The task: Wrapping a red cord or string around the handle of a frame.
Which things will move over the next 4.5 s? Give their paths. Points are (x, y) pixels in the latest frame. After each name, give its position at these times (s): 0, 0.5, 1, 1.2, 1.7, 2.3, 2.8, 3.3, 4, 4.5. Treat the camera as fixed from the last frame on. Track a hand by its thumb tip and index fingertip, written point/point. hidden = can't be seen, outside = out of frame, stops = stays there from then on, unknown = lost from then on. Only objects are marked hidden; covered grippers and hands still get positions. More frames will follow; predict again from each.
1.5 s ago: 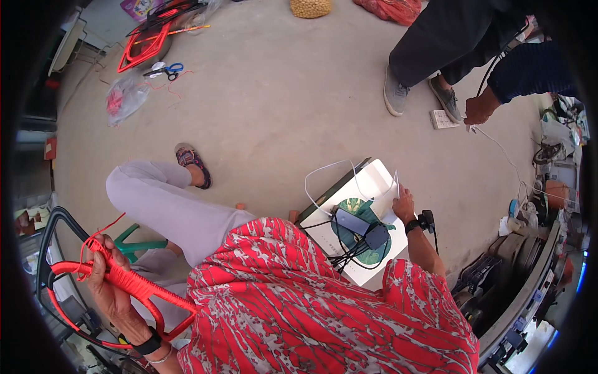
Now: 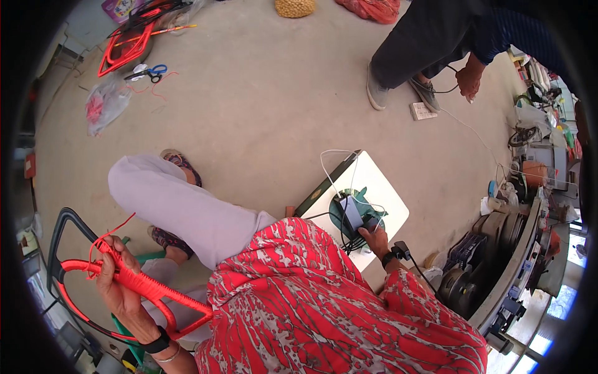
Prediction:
red and black frame wrapped with red cord: (126, 279) (127, 277) (122, 282) (123, 279) (125, 276) (125, 284) (120, 307) (123, 305) (126, 311) (127, 319)
bundle of black devices and power bank with cables: (361, 217) (359, 222) (363, 221) (364, 221) (377, 217) (354, 205) (357, 202) (362, 200) (396, 171) (385, 165)
left hand: (104, 254)/(108, 236) (103, 254)/(108, 238) (108, 261)/(112, 246) (113, 257)/(119, 243) (106, 252)/(110, 236) (102, 262)/(105, 245) (91, 285)/(90, 270) (95, 286)/(93, 268) (93, 289)/(91, 270) (90, 295)/(85, 273)
right hand: (360, 231)/(370, 229) (352, 237)/(375, 224) (353, 239)/(377, 232) (353, 238)/(379, 238) (383, 227)/(399, 218) (340, 230)/(367, 205) (346, 219)/(371, 196) (353, 221)/(376, 197) (390, 182)/(406, 166) (387, 183)/(394, 157)

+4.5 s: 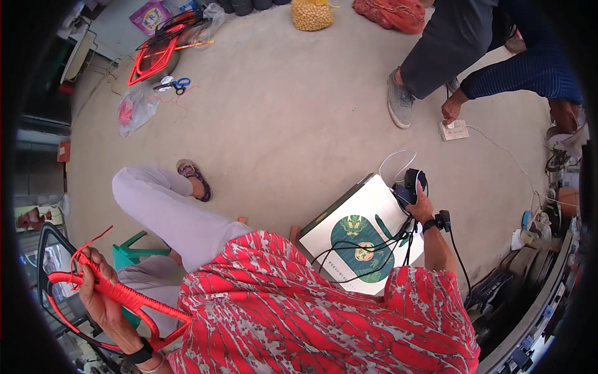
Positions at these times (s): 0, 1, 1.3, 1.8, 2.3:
red and black frame wrapped with red cord: (110, 292) (125, 257) (131, 249) (131, 239) (138, 231)
bundle of black devices and power bank with cables: (409, 188) (380, 239) (373, 249) (356, 270) (359, 281)
left hand: (85, 265)/(86, 249) (108, 234)/(112, 223) (116, 229)/(121, 219) (122, 218)/(128, 209) (131, 210)/(138, 201)
right hand: (409, 208)/(419, 180) (375, 275)/(396, 235) (366, 284)/(387, 251) (348, 307)/(354, 283) (347, 315)/(364, 286)

